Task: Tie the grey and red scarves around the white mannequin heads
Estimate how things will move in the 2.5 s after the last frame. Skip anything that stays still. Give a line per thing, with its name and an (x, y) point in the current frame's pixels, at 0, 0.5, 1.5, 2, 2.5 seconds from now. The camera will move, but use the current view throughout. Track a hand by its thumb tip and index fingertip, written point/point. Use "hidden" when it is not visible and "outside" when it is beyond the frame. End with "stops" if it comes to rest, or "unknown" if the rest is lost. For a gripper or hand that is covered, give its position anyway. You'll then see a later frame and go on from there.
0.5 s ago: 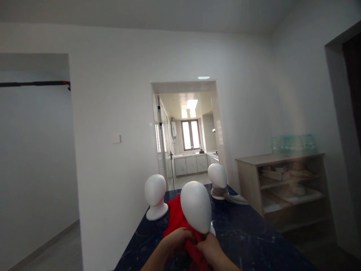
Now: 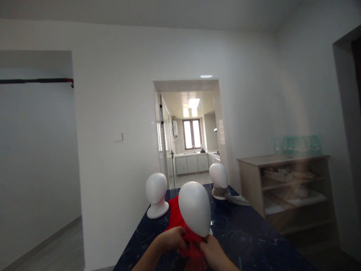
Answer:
red scarf: (193, 249) (191, 247) (198, 241) (200, 240) (201, 238)
left hand: (186, 254)/(193, 248) (179, 252)/(186, 248) (209, 251)/(208, 242) unknown
right hand: (198, 245)/(196, 242) (204, 252)/(197, 243) (209, 236)/(204, 229) unknown

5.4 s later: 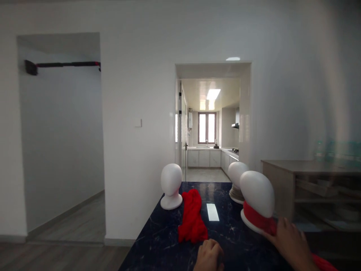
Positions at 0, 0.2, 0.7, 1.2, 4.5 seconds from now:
red scarf: (192, 218) (192, 218) (192, 218) hidden (198, 270)
left hand: outside/(225, 257) outside/(227, 260) (185, 235)/(183, 223) unknown
right hand: (264, 227)/(271, 225) (254, 239)/(256, 243) (245, 245)/(243, 248) (246, 246)/(244, 247) outside

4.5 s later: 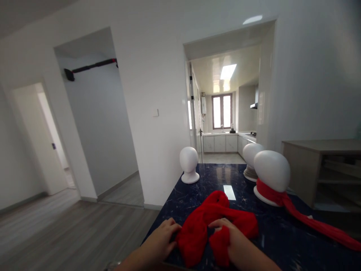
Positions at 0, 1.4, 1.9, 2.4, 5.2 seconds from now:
white mannequin head: (189, 163) (189, 163) (189, 163) (189, 163) (233, 189)
red scarf: (212, 220) (236, 223) (249, 230) (267, 237) hidden
left hand: (177, 242)/(183, 235) (176, 195)/(174, 199) (173, 216)/(177, 215) (182, 213)/(182, 211) (236, 204)/(220, 194)

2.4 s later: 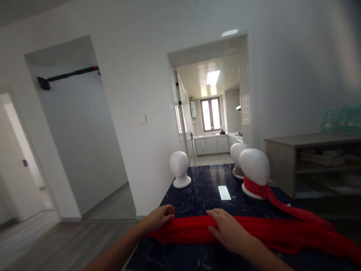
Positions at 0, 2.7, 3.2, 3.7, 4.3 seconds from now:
white mannequin head: (179, 168) (219, 189) (216, 189) (216, 183) (216, 183)
red scarf: (254, 231) hidden (342, 217) (317, 225) (236, 205)
left hand: (173, 220)/(174, 218) (225, 204)/(210, 195) (223, 204)/(209, 195) (223, 208)/(227, 218) (221, 205)/(224, 197)

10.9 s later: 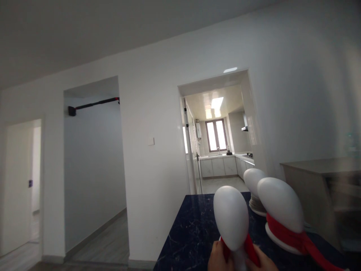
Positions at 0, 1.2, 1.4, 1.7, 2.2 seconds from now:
red scarf: (251, 251) (252, 253) outside outside outside
left hand: (229, 258)/(228, 244) (221, 252)/(228, 249) unknown
right hand: (246, 259)/(243, 244) (246, 259)/(242, 246) (247, 252)/(243, 245) (245, 247)/(241, 244) unknown

